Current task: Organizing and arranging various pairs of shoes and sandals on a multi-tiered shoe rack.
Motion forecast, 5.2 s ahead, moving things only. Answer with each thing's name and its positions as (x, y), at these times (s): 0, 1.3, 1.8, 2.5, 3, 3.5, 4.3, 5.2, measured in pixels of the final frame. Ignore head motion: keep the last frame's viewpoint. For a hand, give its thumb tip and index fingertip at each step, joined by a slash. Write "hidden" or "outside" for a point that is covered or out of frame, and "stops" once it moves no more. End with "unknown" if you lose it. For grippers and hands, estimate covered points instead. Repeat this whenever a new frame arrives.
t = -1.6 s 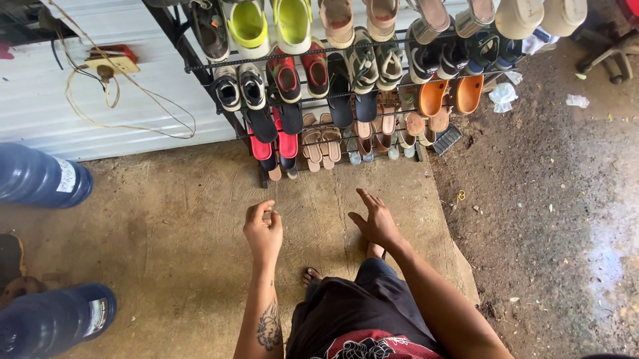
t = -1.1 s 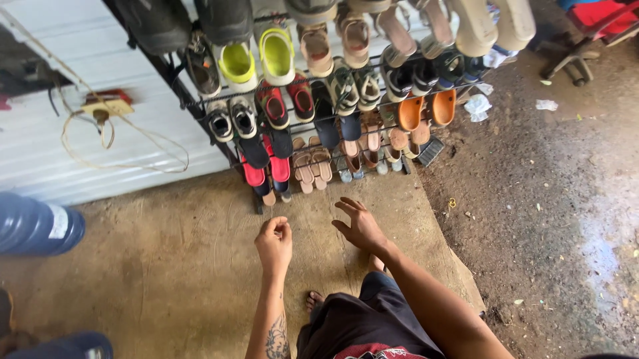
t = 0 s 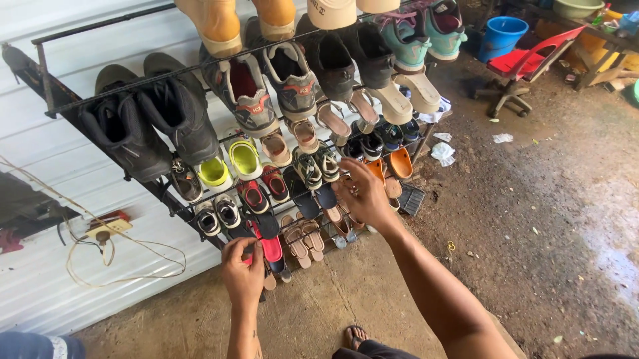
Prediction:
dark navy sandal: (277, 264) (277, 264) (277, 264) (277, 264) (277, 264) (286, 254) (298, 257) (317, 218)

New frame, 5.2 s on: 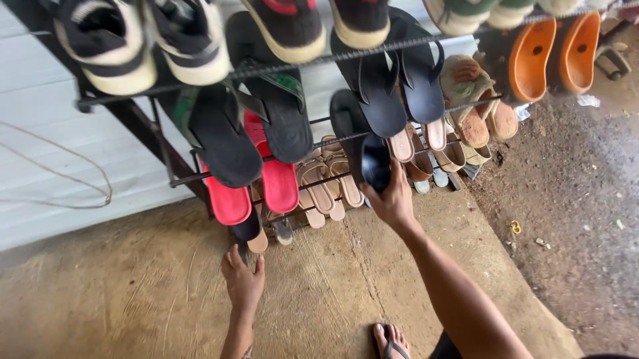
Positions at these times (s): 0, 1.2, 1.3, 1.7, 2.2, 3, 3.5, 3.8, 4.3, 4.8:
dark navy sandal: (244, 226) (244, 227) (250, 240) (328, 294) (330, 207) (316, 158) (312, 156) (311, 152) (309, 151) (328, 139)
left hand: (262, 257)/(234, 244) (266, 234)/(243, 228) (271, 245)/(250, 241) (338, 311)/(329, 303) (353, 236)/(322, 223) (331, 196)/(297, 177) (328, 194)/(293, 175) (328, 193)/(293, 178) (327, 193)/(292, 179) (329, 211)/(296, 185)
right hand: (365, 184)/(391, 155) (356, 234)/(371, 201) (351, 243)/(360, 212) (342, 258)/(346, 238) (348, 213)/(356, 188) (334, 183)/(339, 159) (329, 185)/(335, 164) (362, 172)/(369, 163) (356, 180)/(364, 169) (374, 191)/(382, 179)

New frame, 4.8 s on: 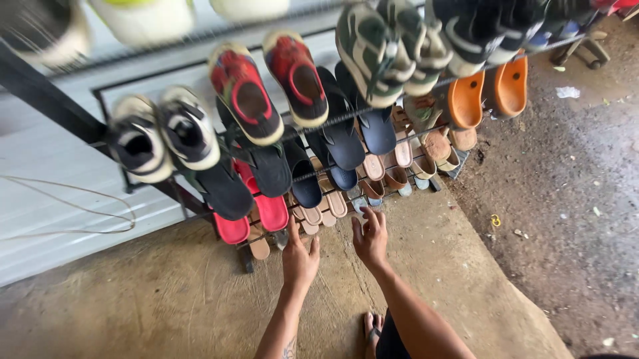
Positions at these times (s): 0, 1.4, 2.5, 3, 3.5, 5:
tan loafer: hidden hidden hidden hidden (422, 284) (304, 226)

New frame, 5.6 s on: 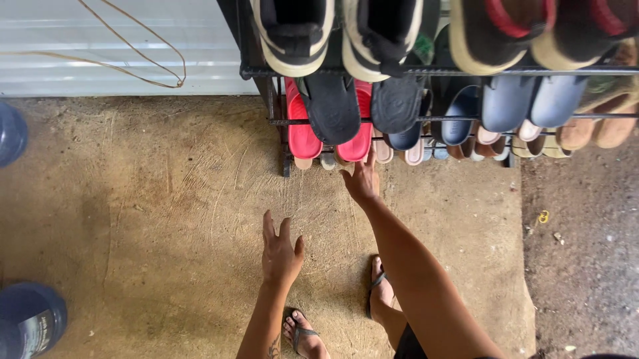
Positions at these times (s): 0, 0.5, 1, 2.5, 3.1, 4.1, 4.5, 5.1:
tan loafer: hidden hidden hidden hidden hidden hidden (287, 327) (322, 194)
left hand: (301, 237)/(286, 218) (329, 276)/(330, 270) (408, 320)/(402, 306) unknown
right hand: (343, 173)/(354, 153) (379, 253)/(384, 248) outside/(556, 332) unknown

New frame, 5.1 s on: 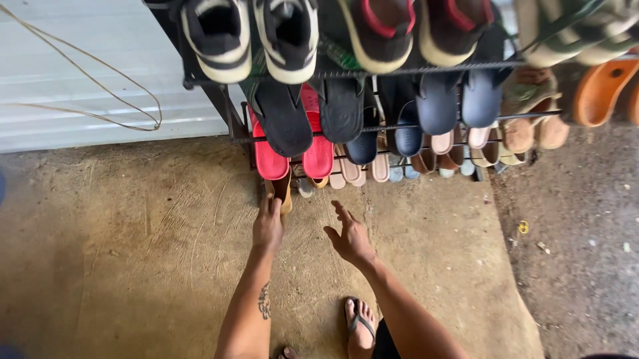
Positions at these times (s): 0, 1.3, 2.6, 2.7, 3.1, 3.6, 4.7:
tan loafer: (281, 191) (304, 206) (310, 238) stops
left hand: (283, 208)/(279, 202) (276, 198)/(272, 188) (302, 238)/(279, 218) (314, 241)/(296, 220) (333, 228)/(330, 221) (344, 229)/(339, 235) (325, 233)/(327, 232)
right hand: (325, 229)/(335, 199) (310, 189)/(307, 187) (320, 209)/(327, 189) (334, 213)/(338, 197) (395, 211)/(396, 204) (403, 218)/(406, 211) (392, 212)/(413, 194)

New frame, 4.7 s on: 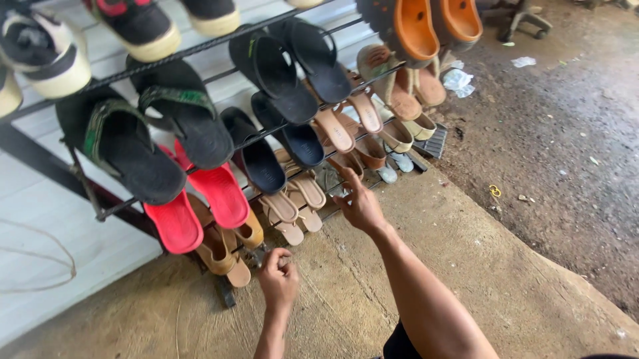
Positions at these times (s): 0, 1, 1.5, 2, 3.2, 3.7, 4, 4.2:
left hand: (290, 261)/(292, 258) (276, 186)/(255, 160) (269, 203)/(251, 174) (268, 212)/(253, 187) (275, 224)/(256, 193) stops
right hand: (337, 196)/(343, 168) (335, 151)/(338, 139) (322, 158)/(324, 149) (324, 174)/(326, 164) (402, 159)/(411, 145) (403, 161)/(411, 145) (406, 153)/(416, 134) (387, 150)/(390, 143)

